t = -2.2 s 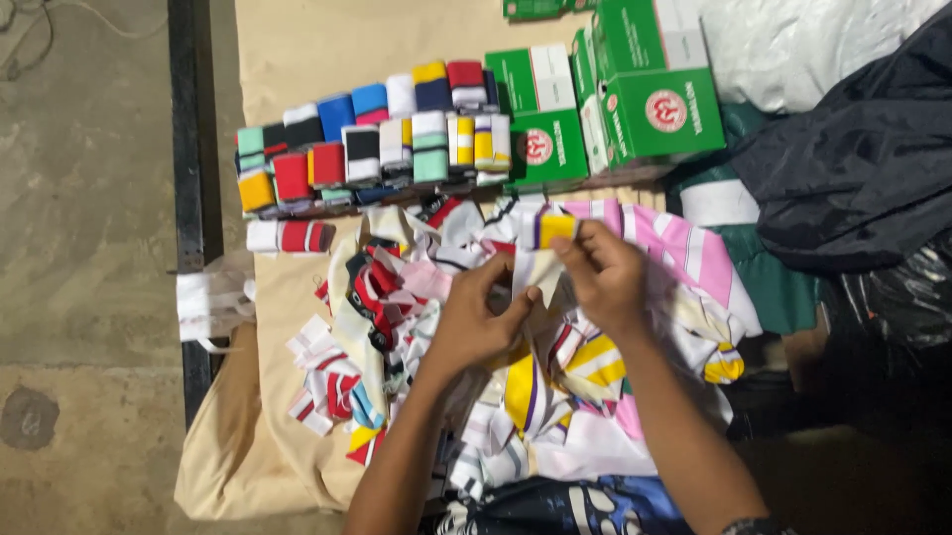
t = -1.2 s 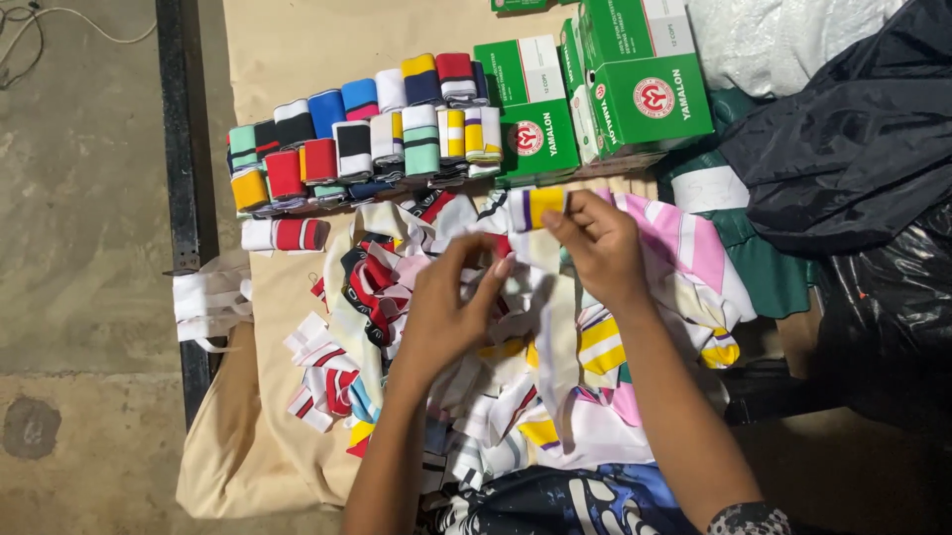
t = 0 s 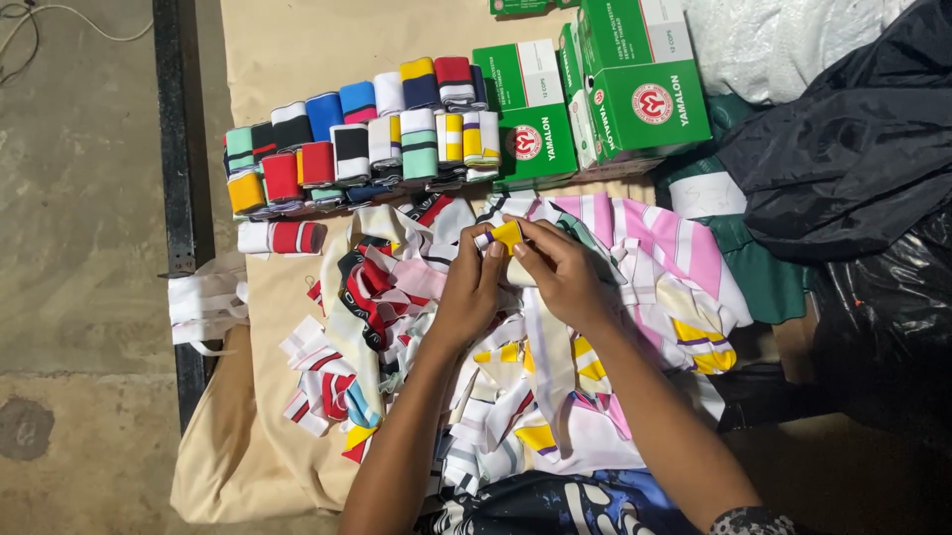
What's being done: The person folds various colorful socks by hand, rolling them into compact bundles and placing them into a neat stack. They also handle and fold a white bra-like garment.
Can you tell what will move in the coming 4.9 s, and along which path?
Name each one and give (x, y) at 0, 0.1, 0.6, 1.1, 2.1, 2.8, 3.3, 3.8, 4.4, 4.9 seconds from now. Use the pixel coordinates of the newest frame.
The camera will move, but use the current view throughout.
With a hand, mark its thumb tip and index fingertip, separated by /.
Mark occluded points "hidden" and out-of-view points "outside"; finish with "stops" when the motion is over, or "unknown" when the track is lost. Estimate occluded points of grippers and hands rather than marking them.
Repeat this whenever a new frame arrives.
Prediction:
left hand: (493, 245)/(498, 236) (492, 245)/(497, 236) (479, 237)/(489, 228) (492, 248)/(483, 224) (490, 255)/(493, 233) (499, 248)/(501, 229) (504, 251)/(508, 243) (495, 251)/(508, 245) (502, 248)/(500, 241) (499, 247)/(494, 235)
right hand: (518, 243)/(505, 220) (519, 246)/(505, 227) (526, 250)/(514, 231) (518, 246)/(506, 233) (527, 249)/(513, 237) (522, 251)/(511, 237) (530, 240)/(518, 233) (540, 243)/(512, 229) (529, 240)/(508, 236) (523, 244)/(513, 228)

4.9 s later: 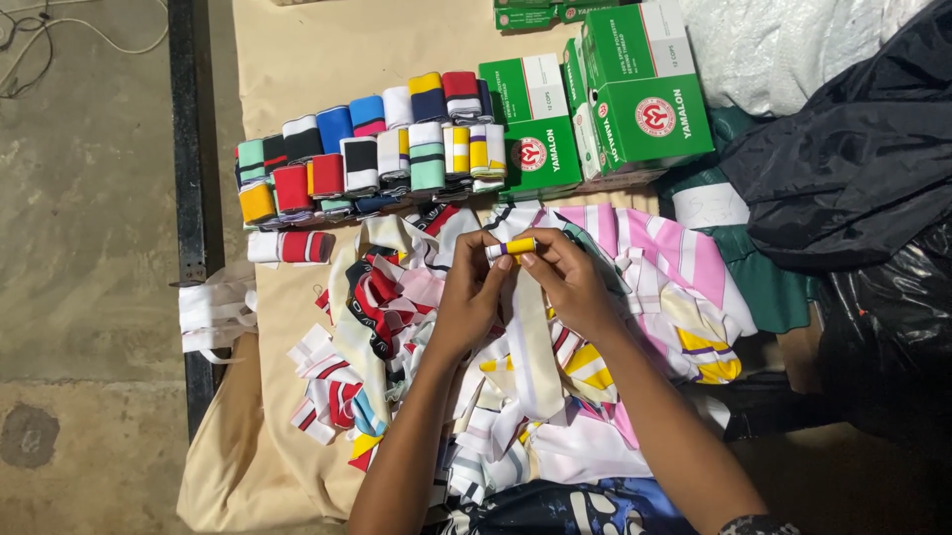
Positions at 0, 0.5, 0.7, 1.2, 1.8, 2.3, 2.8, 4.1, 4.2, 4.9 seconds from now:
left hand: (504, 257)/(498, 246) (496, 262)/(499, 241) (496, 260)/(497, 238) (504, 260)/(500, 237) (500, 254)/(503, 240) (514, 263)/(494, 212) (504, 261)/(508, 243) (505, 268)/(500, 249) (500, 262)/(494, 246) (499, 259)/(494, 239)

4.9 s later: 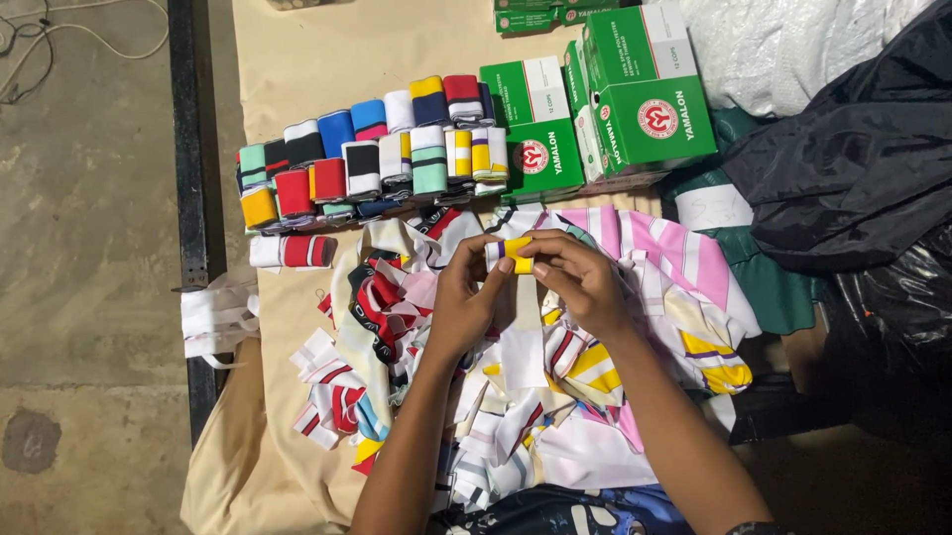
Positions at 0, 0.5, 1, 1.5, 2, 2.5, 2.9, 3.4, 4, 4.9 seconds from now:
left hand: (502, 262)/(496, 241) (501, 259)/(501, 247) (497, 262)/(495, 240) (507, 260)/(502, 245) (502, 263)/(498, 243) (502, 263)/(498, 240) (509, 259)/(507, 245) (500, 262)/(498, 238) (513, 269)/(506, 233) (507, 255)/(509, 260)

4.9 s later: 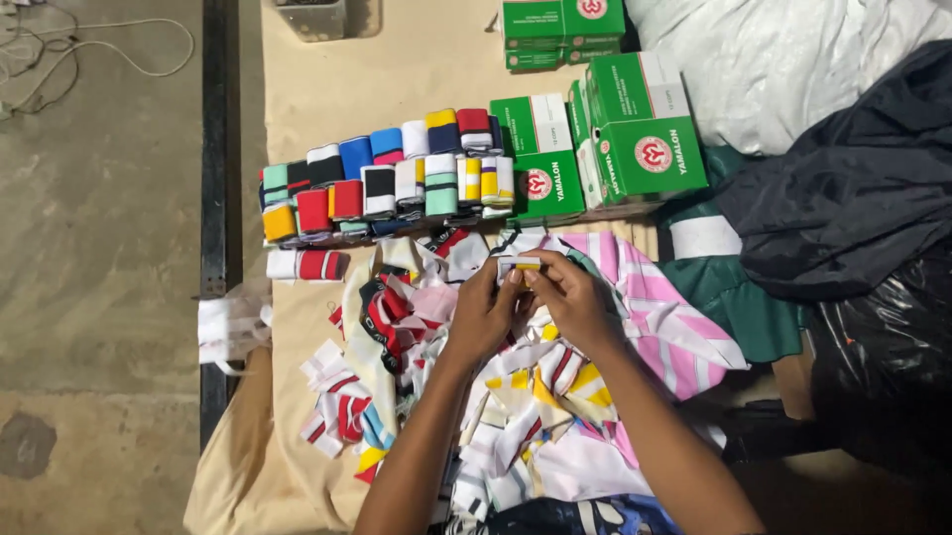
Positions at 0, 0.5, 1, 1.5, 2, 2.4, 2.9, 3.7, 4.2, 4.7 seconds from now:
white fabric strip with yellow and purple stripes: (519, 267) (518, 264) (512, 271) (513, 269) (520, 269) (473, 271) (303, 304) (285, 294) (296, 291) (297, 294)
white fabric strip with green stripes: hidden hidden hidden hidden hidden hidden (478, 328) (478, 328) (478, 328) (504, 304)
left hand: (515, 271)/(516, 277) (513, 268)/(514, 259) (509, 269)/(514, 253) (506, 266)/(511, 264) (513, 277)/(514, 272) (472, 283)/(467, 264) (293, 309)/(283, 300) (274, 298)/(257, 293) (284, 292)/(275, 298) (284, 296)/(268, 286)
right hand: (531, 271)/(523, 255) (528, 273)/(521, 252) (524, 277)/(514, 259) (529, 276)/(522, 260) (537, 270)/(533, 256) (539, 277)/(531, 259) (529, 284)/(521, 269) (529, 286)/(517, 272) (531, 288)/(518, 285) (548, 298)/(543, 283)

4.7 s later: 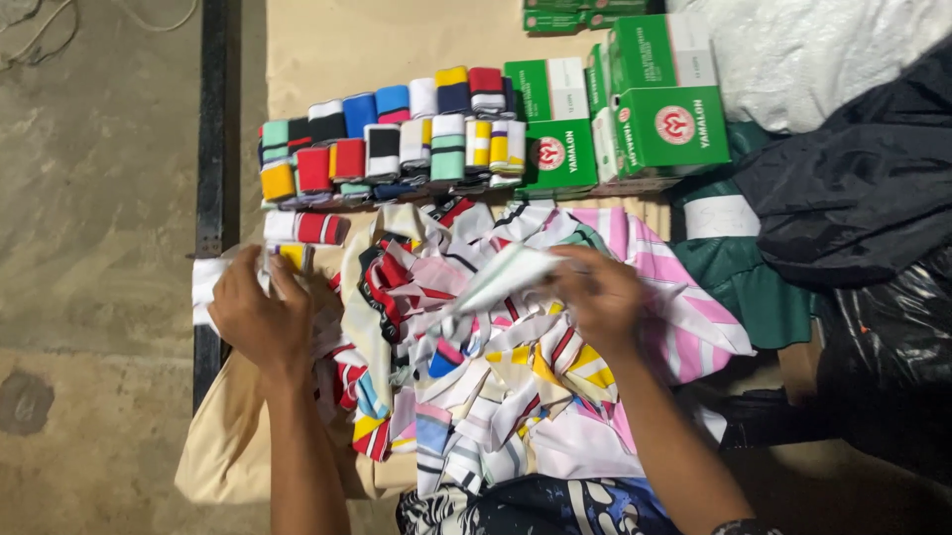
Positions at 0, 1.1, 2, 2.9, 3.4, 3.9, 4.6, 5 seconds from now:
white fabric strip with green stripes: (503, 278) (578, 267) (509, 253) (527, 258) (523, 261) (531, 269) (523, 272) (525, 275)
left hand: (276, 261)/(260, 250) (555, 314)/(570, 311) (525, 267)/(509, 285) (517, 259)/(523, 247) (521, 260)/(520, 254) (524, 267)/(521, 260) (513, 256)/(514, 249) (524, 262)/(524, 261)
right hand: (548, 272)/(544, 257) (641, 255)/(628, 252) (537, 258)/(537, 250) (525, 262)/(528, 241) (537, 259)/(542, 255) (540, 265)/(544, 238) (527, 266)/(526, 250) (537, 256)/(532, 253)

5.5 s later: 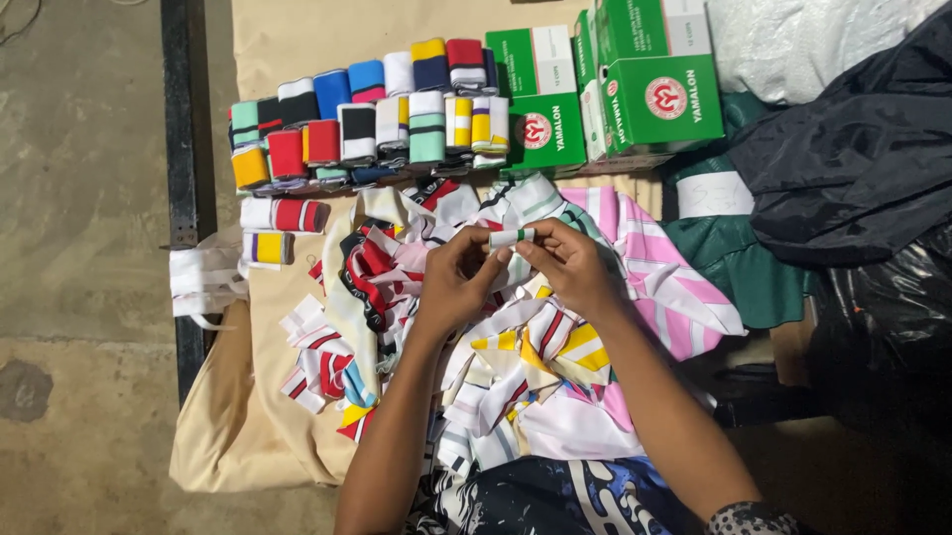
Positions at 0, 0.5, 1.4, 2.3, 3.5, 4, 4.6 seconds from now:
white fabric strip with green stripes: (512, 242) (511, 260) (508, 243) (510, 243) (506, 254) (520, 239) (560, 243)
left hand: (506, 252)/(502, 241) (489, 257)/(504, 249) (507, 251)/(495, 225) (500, 248)/(488, 217) (500, 253)/(502, 246) (516, 273)/(502, 250) (515, 261)/(520, 254)
right hand: (524, 246)/(518, 236) (536, 249)/(518, 244) (516, 255)/(512, 238) (522, 246)/(516, 240) (520, 263)/(516, 250) (532, 241)/(530, 240) (589, 253)/(592, 238)

